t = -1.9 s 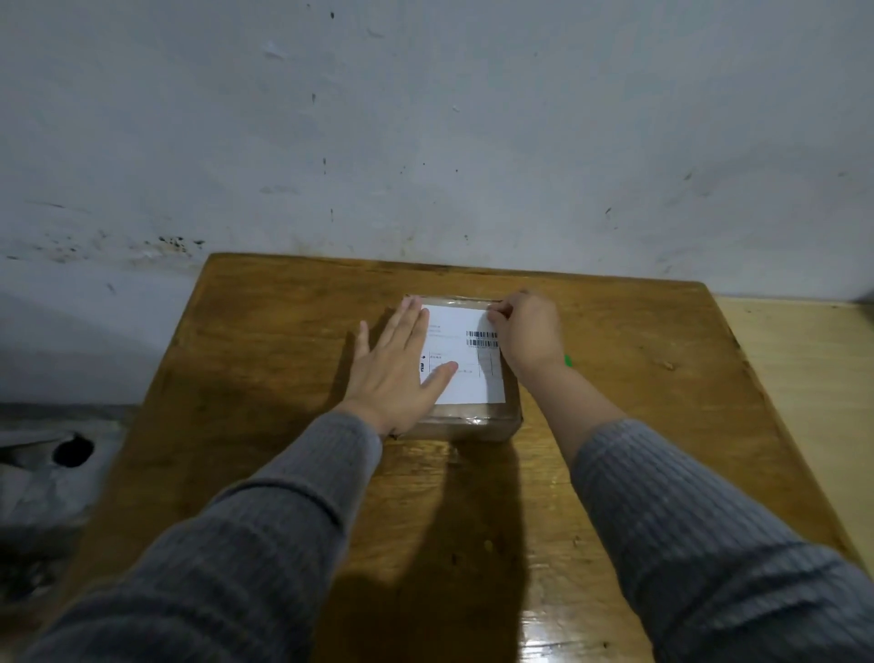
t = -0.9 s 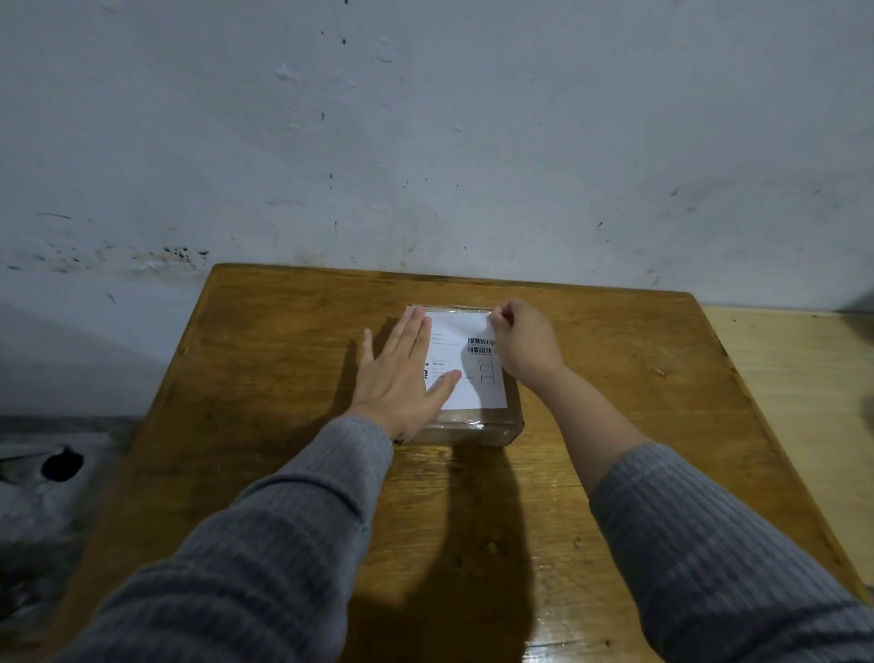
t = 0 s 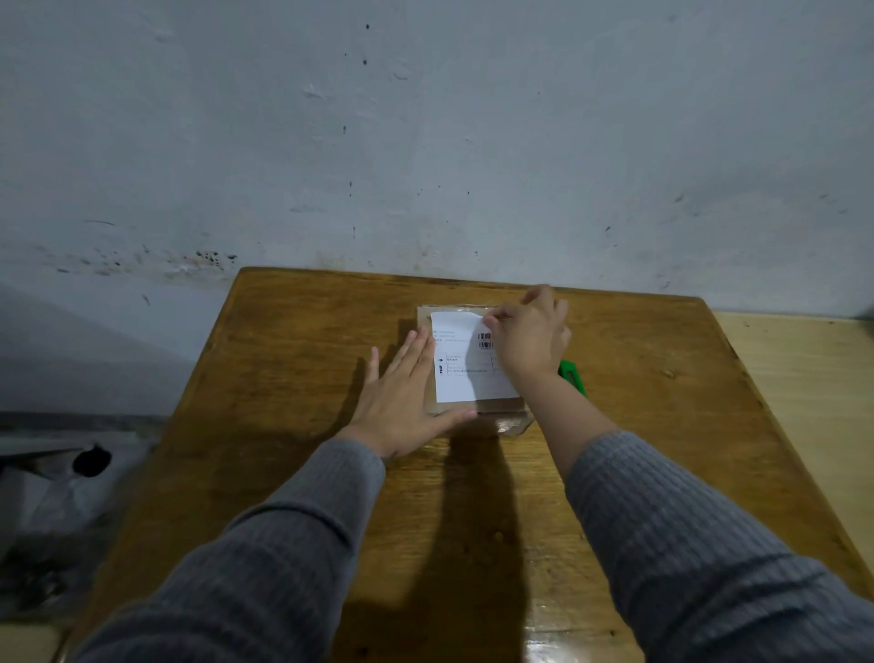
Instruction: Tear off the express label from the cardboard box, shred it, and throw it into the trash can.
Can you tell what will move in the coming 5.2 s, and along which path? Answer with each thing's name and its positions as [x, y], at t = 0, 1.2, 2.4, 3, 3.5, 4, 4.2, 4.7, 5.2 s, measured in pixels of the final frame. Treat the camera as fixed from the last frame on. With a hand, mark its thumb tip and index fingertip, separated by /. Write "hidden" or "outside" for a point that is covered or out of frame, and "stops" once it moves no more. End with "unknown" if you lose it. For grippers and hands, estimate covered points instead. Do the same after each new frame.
white shipping label: [471, 357] [571, 425] outside outside outside outside outside outside outside
left hand: [476, 408]/[431, 330] [513, 398]/[526, 384] outside outside outside outside outside outside outside
right hand: [491, 314]/[490, 315] [607, 360]/[598, 368] outside outside outside outside outside outside outside

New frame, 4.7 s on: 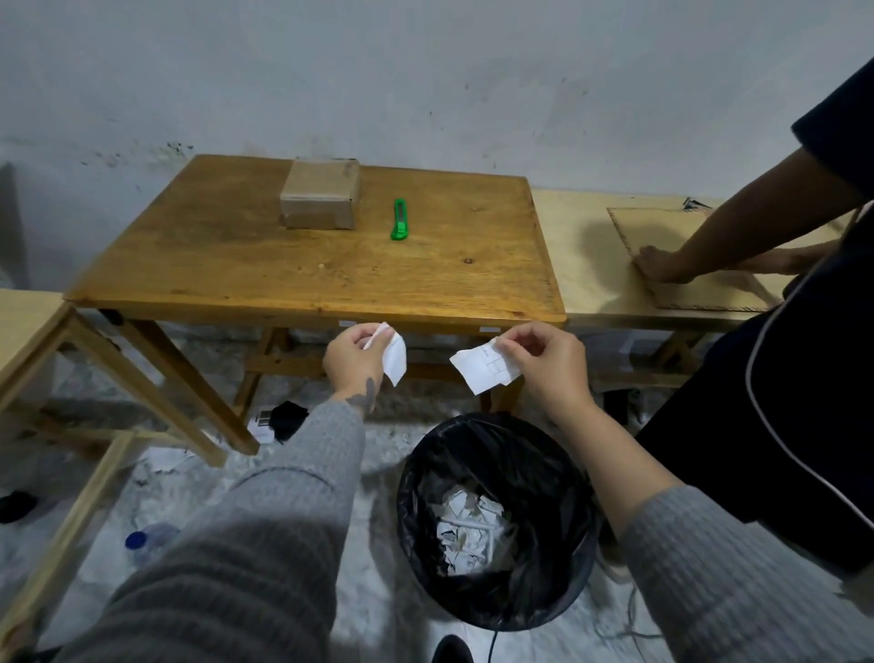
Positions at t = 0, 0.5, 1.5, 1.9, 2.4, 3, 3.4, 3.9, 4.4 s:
white shipping label: [483, 365] [486, 364] [488, 353] [491, 359] [493, 382] [488, 374] [510, 380] [530, 416] [526, 448]
left hand: [389, 326]/[390, 328] [481, 350]/[472, 345] [470, 338]/[483, 331] [473, 342]/[485, 337] [486, 351]/[490, 355] [486, 350]/[493, 356] [464, 343]/[469, 346] [523, 402]/[524, 402] [520, 449]/[505, 425]
right hand: [498, 340]/[499, 343] [502, 337]/[504, 333] [500, 336]/[493, 323] [493, 342]/[490, 343] [487, 356]/[487, 362] [506, 361]/[506, 367] [527, 359]/[524, 362] [523, 393]/[530, 388] [537, 433]/[530, 423]

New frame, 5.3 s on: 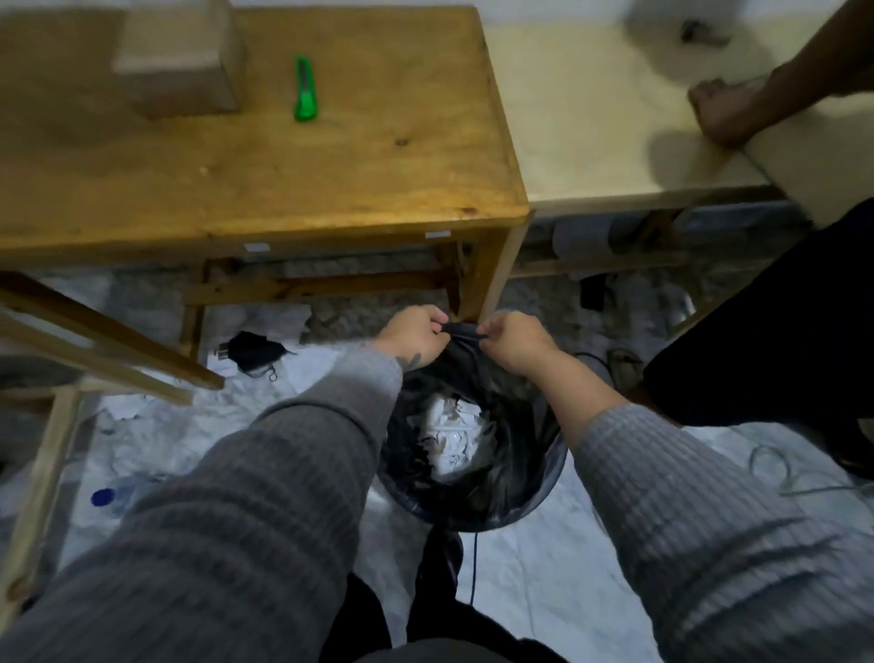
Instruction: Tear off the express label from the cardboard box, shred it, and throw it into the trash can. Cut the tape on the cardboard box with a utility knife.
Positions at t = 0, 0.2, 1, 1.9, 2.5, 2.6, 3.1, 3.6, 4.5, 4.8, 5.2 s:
brown cardboard box: [180, 57] [180, 57] [180, 57] [180, 57] [185, 46] [186, 49] [181, 45] [184, 45] [183, 48] [183, 48] [162, 23]
green utility knife: [305, 89] [305, 89] [305, 89] outside outside outside outside outside outside outside outside
left hand: [447, 333]/[447, 323] [408, 269]/[411, 256] [172, 60]/[184, 50] [184, 20]/outside [178, 25]/outside [178, 26]/outside [173, 21]/outside [172, 22]/outside [179, 27]/outside [179, 28]/outside [147, 18]/outside
right hand: [480, 341]/[473, 335] [441, 267]/[436, 265] [259, 67]/[266, 69] [268, 2]/outside outside outside outside outside outside outside outside

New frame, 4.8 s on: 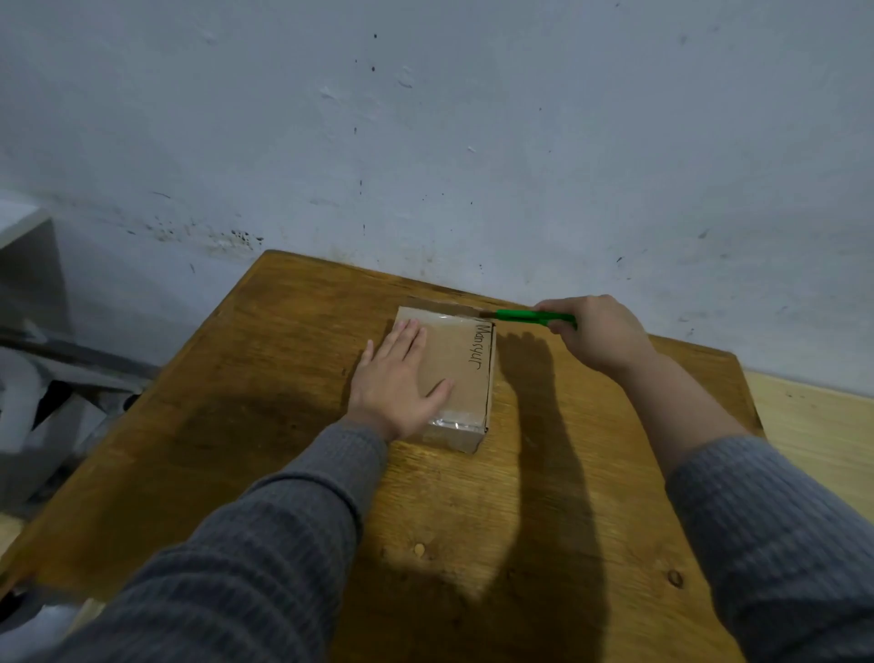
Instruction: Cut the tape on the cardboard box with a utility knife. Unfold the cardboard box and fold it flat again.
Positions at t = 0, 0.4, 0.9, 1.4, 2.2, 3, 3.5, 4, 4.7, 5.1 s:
green utility knife: [533, 317] [531, 352] [452, 426] [446, 424] [472, 419] [585, 400] [594, 399] [596, 416] [601, 423] [601, 423]
left hand: [451, 374]/[422, 320] [441, 400]/[420, 322] [401, 431]/[404, 351] [401, 428]/[402, 347] [426, 437]/[442, 354] [451, 440]/[453, 340] [461, 432]/[459, 345] [464, 430]/[458, 344] [437, 423]/[441, 345] [424, 423]/[434, 345]
right hand: [554, 316]/[537, 301] [543, 361]/[535, 339] [458, 449]/[447, 417] [448, 443]/[436, 411] [490, 432]/[469, 405] [587, 422]/[597, 405] [583, 414]/[608, 401] [584, 417]/[613, 408] [516, 408]/[524, 387] [483, 403]/[497, 383]

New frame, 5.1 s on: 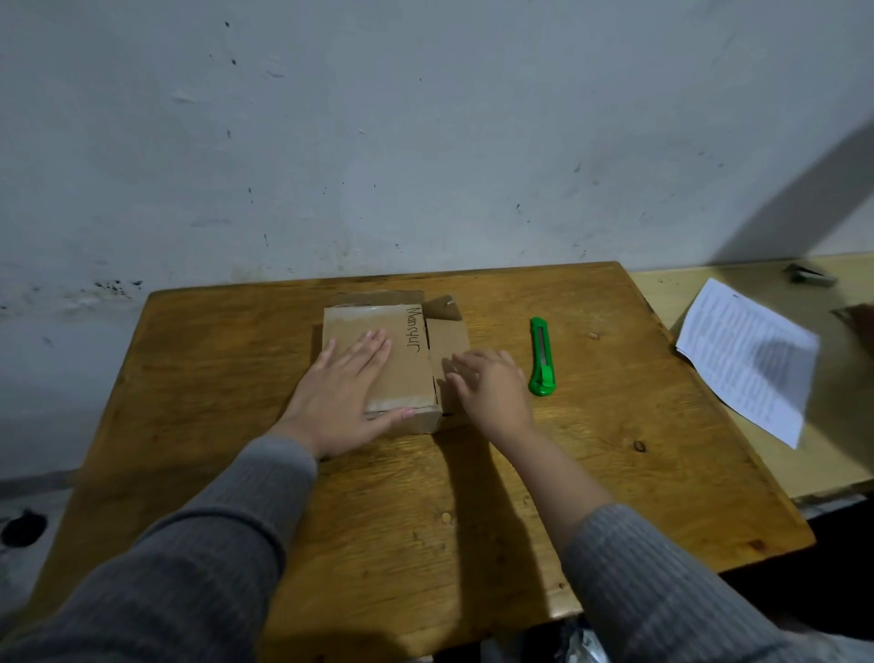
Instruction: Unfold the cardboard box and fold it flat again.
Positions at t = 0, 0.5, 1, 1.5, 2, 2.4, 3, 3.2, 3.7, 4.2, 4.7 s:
brown cardboard box: [392, 364] [354, 372] [367, 372] [373, 371] [379, 366] [387, 352] [362, 430] [363, 435] [358, 446] [364, 426] [368, 406]
left hand: [413, 407]/[390, 333] [374, 417]/[351, 341] [373, 417]/[351, 341] [383, 413]/[363, 339] [389, 418]/[374, 342] [323, 358]/[302, 315] [300, 436]/[285, 384] [294, 441]/[283, 391] [299, 431]/[266, 373] [317, 365]/[266, 304] [321, 390]/[282, 351]
right hand: [454, 369]/[458, 348] [410, 418]/[434, 381] [463, 405]/[466, 371] [469, 370]/[464, 354] [397, 295]/[385, 289] [454, 307]/[440, 288] [438, 410]/[442, 383] [412, 439]/[403, 406] [413, 379]/[403, 362] [436, 358]/[439, 308] [438, 297]/[431, 259]

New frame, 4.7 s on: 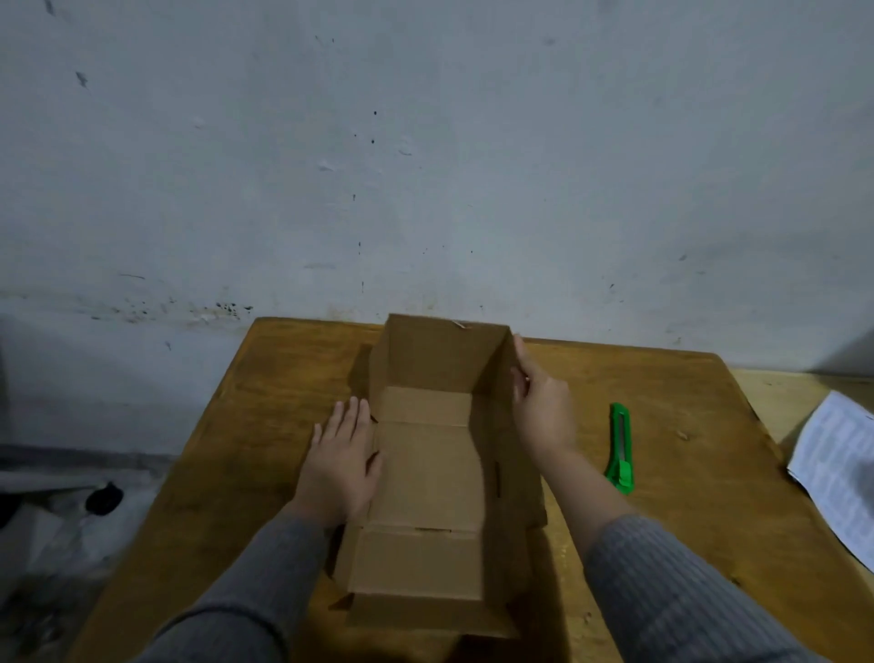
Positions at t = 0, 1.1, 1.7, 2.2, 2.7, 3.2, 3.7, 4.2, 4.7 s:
brown cardboard box: [432, 468] [430, 475] [437, 506] [439, 501] [441, 494] [448, 473] [447, 489] [449, 486] [450, 481]
left hand: [390, 442]/[359, 395] [411, 487]/[401, 432] [405, 561]/[382, 487] [406, 519]/[370, 450] [410, 508]/[377, 449] [417, 485]/[380, 435] [422, 572]/[371, 475] [422, 533]/[378, 463] [385, 507]/[379, 455]
right hand: [518, 369]/[517, 330] [477, 456]/[476, 436] [459, 565]/[494, 499] [515, 413]/[518, 380] [520, 376]/[525, 354] [543, 394]/[566, 357] [551, 398]/[574, 362] [517, 402]/[548, 364] [411, 500]/[430, 450]

